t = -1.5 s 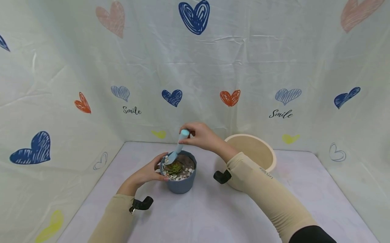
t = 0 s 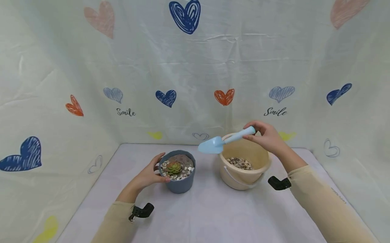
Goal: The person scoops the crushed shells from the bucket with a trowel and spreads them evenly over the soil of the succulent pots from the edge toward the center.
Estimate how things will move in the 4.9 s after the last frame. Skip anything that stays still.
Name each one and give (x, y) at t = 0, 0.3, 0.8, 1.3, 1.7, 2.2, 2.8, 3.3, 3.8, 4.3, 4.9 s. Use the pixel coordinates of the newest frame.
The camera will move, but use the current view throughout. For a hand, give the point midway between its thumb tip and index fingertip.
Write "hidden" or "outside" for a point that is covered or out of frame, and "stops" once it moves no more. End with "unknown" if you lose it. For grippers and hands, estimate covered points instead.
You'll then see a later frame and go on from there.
light blue plastic trowel: (224, 142) (242, 142) (255, 148) (259, 150) (256, 148) (252, 148) (253, 149) (250, 152) (248, 158) (247, 160) (245, 160)
left hand: (165, 166) (168, 166) (178, 164) (209, 161) (224, 160) (228, 154) stops
right hand: (243, 133) (263, 136) (277, 143) (282, 144) (277, 142) (266, 143) (259, 144) (257, 146) (254, 150) (253, 152) (251, 153)

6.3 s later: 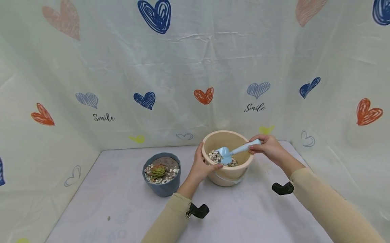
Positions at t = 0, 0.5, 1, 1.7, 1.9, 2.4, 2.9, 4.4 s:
light blue plastic trowel: (232, 153) (233, 153) (236, 150) (229, 148) (222, 149) (201, 152) (191, 152) (181, 156)
left hand: (210, 153) (208, 154) (206, 156) (182, 167) (166, 165) (142, 166) (148, 169) (148, 176)
right hand: (249, 146) (251, 148) (257, 145) (250, 143) (242, 143) (219, 144) (209, 146) (198, 148)

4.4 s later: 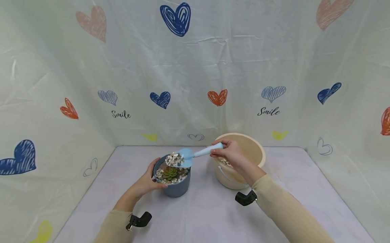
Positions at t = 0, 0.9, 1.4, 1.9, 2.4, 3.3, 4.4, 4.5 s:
light blue plastic trowel: (193, 155) (186, 158) (182, 160) (180, 165) (179, 166) stops
left hand: (160, 172) (160, 179) (159, 183) (159, 185) (157, 182) (158, 178) (160, 181) (160, 182)
right hand: (210, 149) (201, 148) (196, 149) (191, 151) (189, 152) (184, 151) stops

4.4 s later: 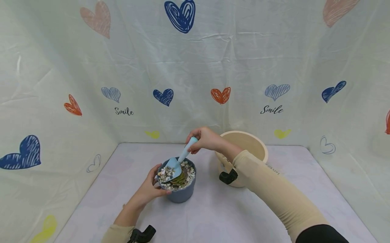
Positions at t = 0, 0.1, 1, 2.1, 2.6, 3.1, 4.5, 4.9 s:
left hand: (162, 179) (163, 179) (166, 181) (170, 182) (167, 180) (169, 176) (171, 177) (172, 179)

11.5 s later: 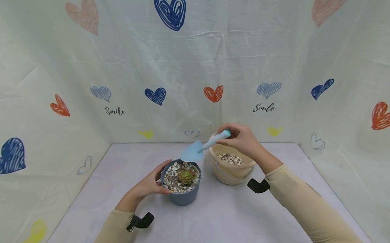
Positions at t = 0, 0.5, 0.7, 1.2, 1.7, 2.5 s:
light blue plastic trowel: (204, 147) (230, 143) (239, 141) (243, 150) (238, 154) (240, 156)
left hand: (169, 177) (166, 176) (164, 176) (157, 177) (151, 179) unknown
right hand: (216, 139) (246, 135) (256, 134) (255, 143) (245, 148) (249, 151)

